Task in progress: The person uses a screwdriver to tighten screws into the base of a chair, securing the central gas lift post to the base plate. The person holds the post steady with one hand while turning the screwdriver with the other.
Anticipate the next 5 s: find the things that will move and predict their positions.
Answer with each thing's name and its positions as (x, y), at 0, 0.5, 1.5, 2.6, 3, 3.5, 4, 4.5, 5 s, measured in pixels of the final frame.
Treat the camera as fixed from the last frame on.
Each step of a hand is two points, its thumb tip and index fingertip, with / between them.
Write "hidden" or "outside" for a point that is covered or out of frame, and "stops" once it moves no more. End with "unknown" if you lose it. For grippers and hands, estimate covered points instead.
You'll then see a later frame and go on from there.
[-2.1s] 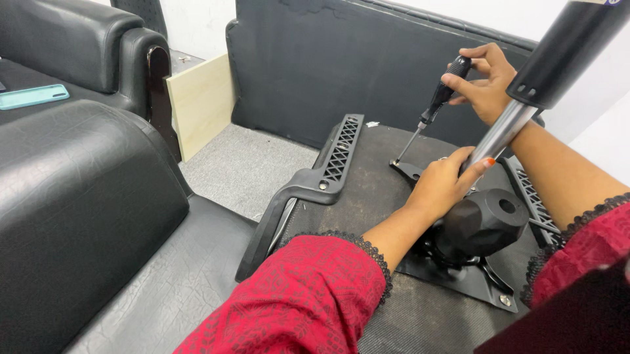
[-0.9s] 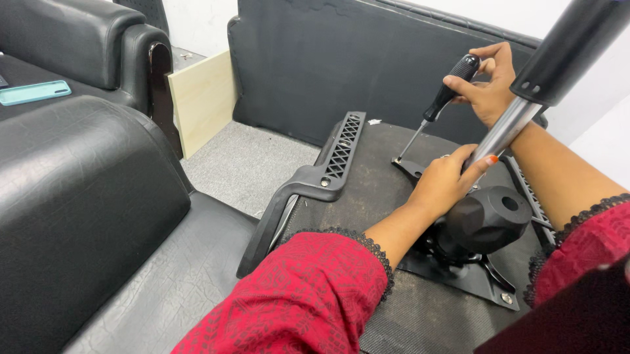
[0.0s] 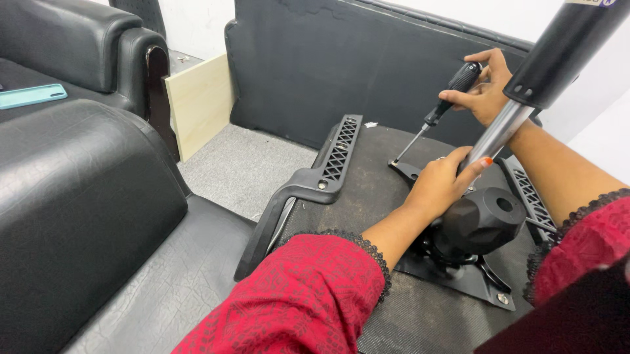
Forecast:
right hand: (444, 92)/(468, 57) (437, 102)/(460, 55) (450, 79)/(472, 59) (452, 78)/(468, 58) (451, 83)/(474, 60) (447, 92)/(475, 54) (447, 97)/(466, 55) stops

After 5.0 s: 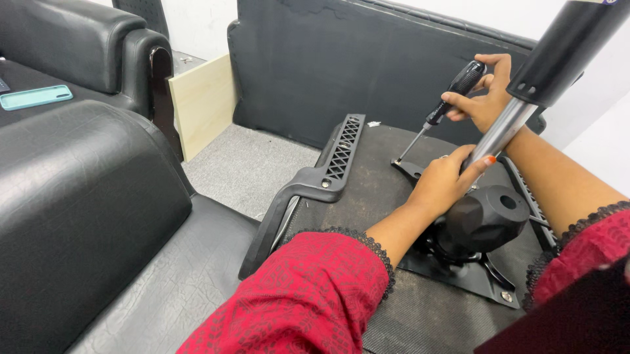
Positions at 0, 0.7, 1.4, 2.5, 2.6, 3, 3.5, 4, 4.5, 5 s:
black-handled screwdriver: (444, 107) (442, 106) (465, 112) (531, 194) (532, 200) (537, 231) (466, 154) (463, 157) (466, 165) (549, 210)
left hand: (491, 161)/(478, 151) (492, 161)/(479, 151) (495, 168)/(480, 148) (491, 175)/(475, 163) (489, 179)/(471, 165) (445, 218)/(441, 185) (446, 219)/(456, 185) (445, 207)/(454, 181) (448, 211)/(448, 188) (525, 252)/(489, 256)
right hand: (452, 96)/(481, 59) (456, 86)/(480, 58) (486, 107)/(524, 90) (551, 202)/(614, 203) (547, 209)/(609, 211) (513, 229)/(533, 213) (497, 230)/(509, 212) (495, 228)/(507, 214) (501, 232)/(515, 213) (579, 228)/(621, 213)

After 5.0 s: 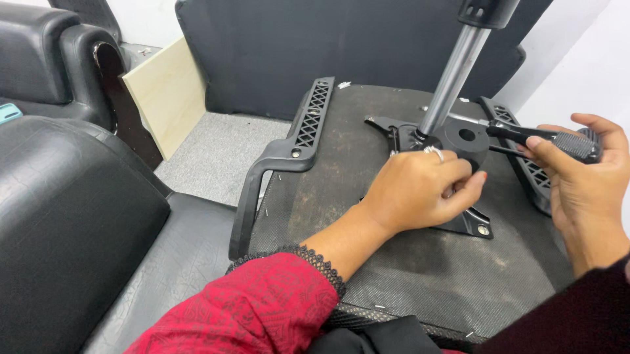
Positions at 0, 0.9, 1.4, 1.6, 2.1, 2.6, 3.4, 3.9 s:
black-handled screwdriver: (512, 133) (582, 143) (571, 158) (568, 154) (548, 149) (546, 151) (560, 158) (559, 153)
left hand: (482, 176)/(451, 189) (474, 239)/(474, 227) (472, 238)/(485, 220) (471, 237)/(485, 221) (475, 234)/(487, 217) (472, 230)/(492, 210) (478, 243)/(474, 230) (479, 240)/(469, 229)
right hand: (541, 144)/(581, 121) outside/(611, 109) (612, 120)/outside (601, 130)/outside (572, 115)/(613, 65) (561, 111)/(606, 65) (572, 121)/outside (537, 139)/(627, 67)

